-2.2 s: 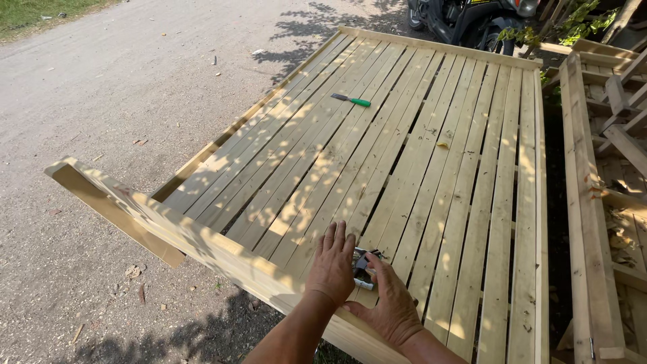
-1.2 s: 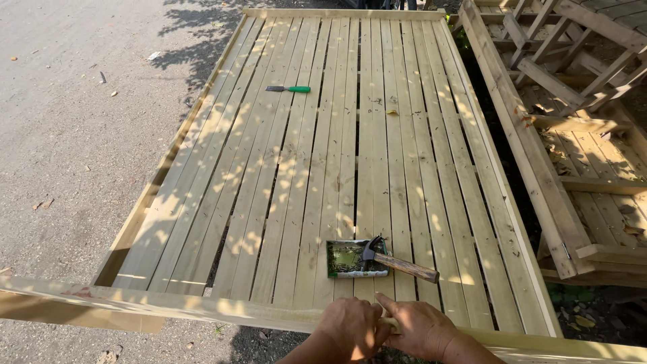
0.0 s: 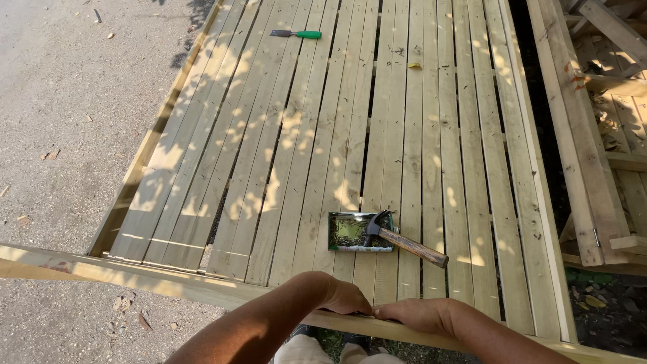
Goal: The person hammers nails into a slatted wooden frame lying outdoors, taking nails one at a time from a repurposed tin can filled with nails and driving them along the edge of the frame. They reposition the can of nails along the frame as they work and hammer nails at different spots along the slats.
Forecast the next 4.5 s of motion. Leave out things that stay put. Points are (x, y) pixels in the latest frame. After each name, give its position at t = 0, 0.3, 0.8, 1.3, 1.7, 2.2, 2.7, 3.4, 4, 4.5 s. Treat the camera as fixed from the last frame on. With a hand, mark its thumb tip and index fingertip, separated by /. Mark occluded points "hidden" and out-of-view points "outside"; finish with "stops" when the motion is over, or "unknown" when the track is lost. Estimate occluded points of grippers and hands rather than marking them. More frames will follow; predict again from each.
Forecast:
claw hammer with wooden handle: (398, 240) (398, 240) (398, 240) (398, 240) (398, 240) (398, 240) (398, 240) (398, 240) (323, 258) (324, 257)
cut-open green tin can of nails: (360, 232) (360, 232) (360, 232) (360, 232) (360, 232) (360, 232) (360, 232) (360, 232) (312, 250) (310, 249)
slatted wooden bed frame with headboard: (334, 126) (340, 132) (334, 138) (334, 137) (332, 135) (328, 127) (313, 133) (314, 127) stops
left hand: (371, 316)/(363, 323) (360, 316)/(350, 321) (341, 315)/(332, 317) (317, 305)/(305, 308) (313, 302)/(303, 307) (288, 309)/(283, 311) (255, 299)/(255, 297) (271, 274)/(270, 268) (297, 257)/(290, 243) (289, 250)/(283, 245)
right hand: (380, 313)/(379, 329) (360, 311)/(360, 324) (359, 311)/(362, 311) (385, 310)/(397, 329) (385, 311)/(399, 327) (390, 315)/(407, 330) (350, 323)/(367, 330) (314, 288)/(327, 284) (323, 278)/(334, 264) (321, 272)/(329, 271)

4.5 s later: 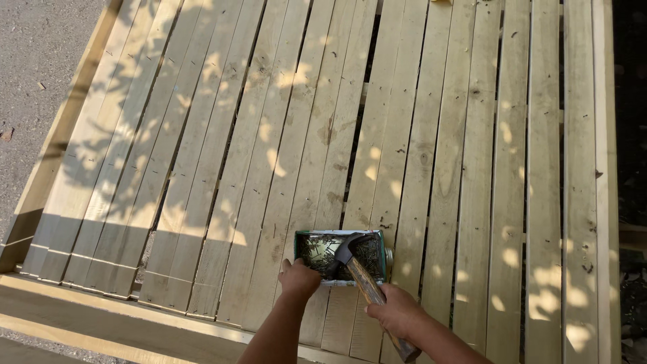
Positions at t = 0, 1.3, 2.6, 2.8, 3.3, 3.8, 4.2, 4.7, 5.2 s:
claw hammer with wooden handle: (365, 281) (540, 298) (582, 248) (537, 244) (453, 230) (417, 232) (419, 231) (404, 218) (399, 222)
cut-open green tin can of nails: (340, 257) (461, 257) (517, 237) (494, 245) (405, 236) (387, 264) (393, 260) (400, 258) (400, 258)
left hand: (316, 272)/(307, 262) (433, 304)/(429, 300) (515, 294)/(507, 290) (495, 295)/(488, 289) (437, 277)/(420, 276) (428, 277)/(416, 284) (439, 271)/(424, 277) (424, 261)/(400, 264) (422, 254)/(414, 254)
right hand: (366, 308)/(374, 302) outside/(607, 363) outside (621, 278)/(604, 259) (515, 244)/(495, 226) (462, 232)/(449, 219) (463, 230)/(451, 216) (446, 215)/(435, 205) (439, 220)/(421, 211)

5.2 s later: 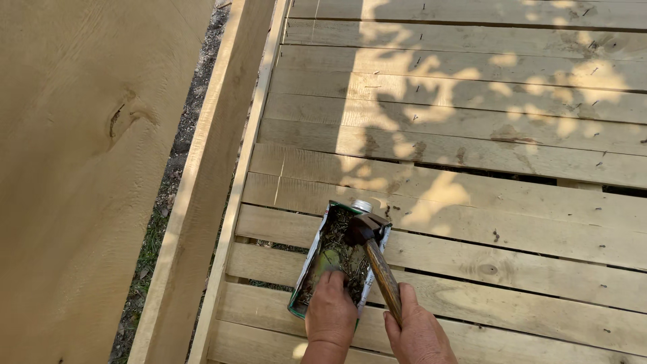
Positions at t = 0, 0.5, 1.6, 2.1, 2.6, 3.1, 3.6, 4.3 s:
claw hammer with wooden handle: (381, 268) (383, 258) (390, 222) (398, 195) (371, 162) (351, 146) (370, 152) (350, 101)
cut-open green tin can of nails: (340, 261) (340, 261) (320, 244) (356, 224) (352, 218) (354, 215) hidden hidden
small steel nail: hidden hidden hidden hidden hidden (267, 148) (281, 126) (289, 102)
left hand: (343, 289)/(343, 280) (349, 253)/(331, 215) (338, 197)/(337, 187) (358, 195)/(356, 187) (322, 186)/(323, 183) (273, 147)/(272, 143) (284, 124)/(284, 122) (291, 103)/(291, 101)
right hand: (388, 313)/(397, 291) (393, 303)/(404, 275) (395, 258)/(404, 244) (398, 228)/(406, 213) (373, 200)/(383, 185) (355, 181)/(367, 167) (370, 188)/(384, 170) (351, 134)/(361, 130)

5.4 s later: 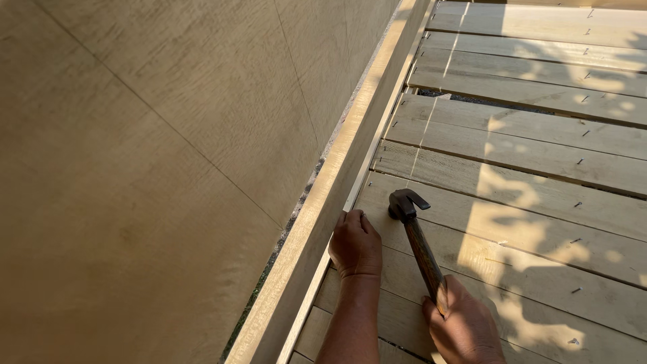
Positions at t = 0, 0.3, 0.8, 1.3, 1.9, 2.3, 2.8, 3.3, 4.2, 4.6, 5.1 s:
claw hammer with wooden handle: (421, 248) (412, 254) (395, 245) (399, 247) (411, 244) (398, 238) (412, 237) (409, 244) (395, 237) (404, 239) (424, 277)
left hand: (362, 215)/(362, 216) (361, 215)/(361, 216) (360, 214)/(358, 217) (359, 213)/(358, 216) (371, 254)/(371, 234) (374, 257)/(374, 231) (374, 255)/(374, 230) (374, 253)/(374, 231) (375, 253)/(376, 231) (377, 252)/(377, 231) (370, 278)/(374, 250)
right hand: (427, 301)/(437, 295) (414, 305)/(430, 305) (403, 294)/(419, 288) (410, 292)/(419, 287) (417, 294)/(435, 292) (409, 286)/(423, 279) (419, 288)/(434, 283) (414, 288)/(427, 284) (407, 285)/(419, 278) (410, 287)/(425, 278) (423, 337)/(436, 342)

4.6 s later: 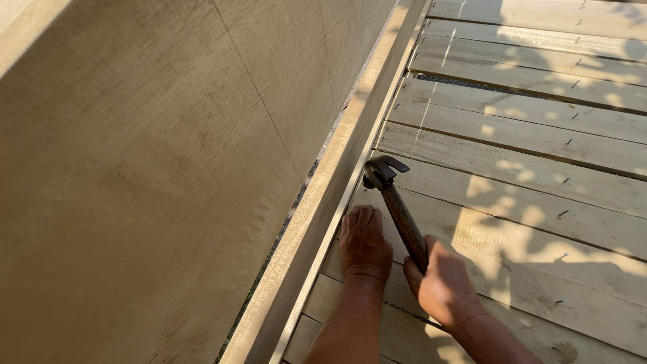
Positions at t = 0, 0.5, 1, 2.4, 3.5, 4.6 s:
claw hammer with wooden handle: (401, 216) (420, 248) (470, 249) outside outside (439, 237)
left hand: (376, 229)/(376, 210) (369, 254)/(373, 228) outside (431, 351)/(439, 336) (444, 349)/(445, 341) (346, 242)/(345, 238)
right hand: (406, 261)/(421, 253) (419, 303)/(430, 308) (464, 312)/(477, 304) outside outside (421, 296)/(430, 300)

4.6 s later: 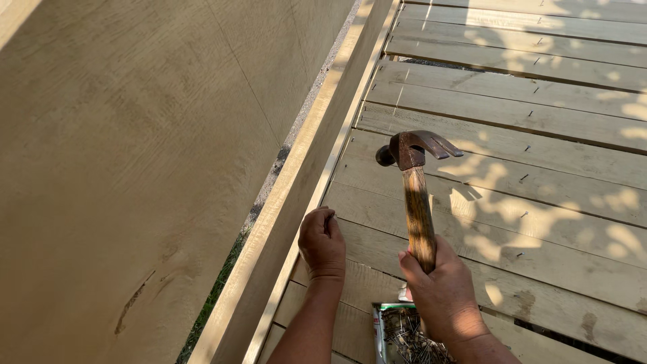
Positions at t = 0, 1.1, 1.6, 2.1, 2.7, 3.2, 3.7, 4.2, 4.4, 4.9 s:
claw hammer with wooden handle: (417, 202) (388, 227) (389, 226) (382, 219) (374, 221) (378, 220) (376, 218) (372, 215) (372, 225) (375, 215)
small steel nail: (331, 216) (333, 200) stops
left hand: (331, 215)/(331, 211) (335, 201)/(335, 200) (334, 200)/(334, 199) (333, 198)/(333, 198) (334, 200)/(334, 201) (338, 219)/(337, 220) stops
right hand: (401, 256)/(409, 261) (402, 272)/(410, 258) (402, 270)/(408, 265) (389, 266)/(399, 269) (386, 269)/(395, 267) (382, 265)/(394, 262) (383, 264)/(398, 253) (377, 258)/(390, 253) (380, 262)/(390, 258) (380, 260)/(391, 252)

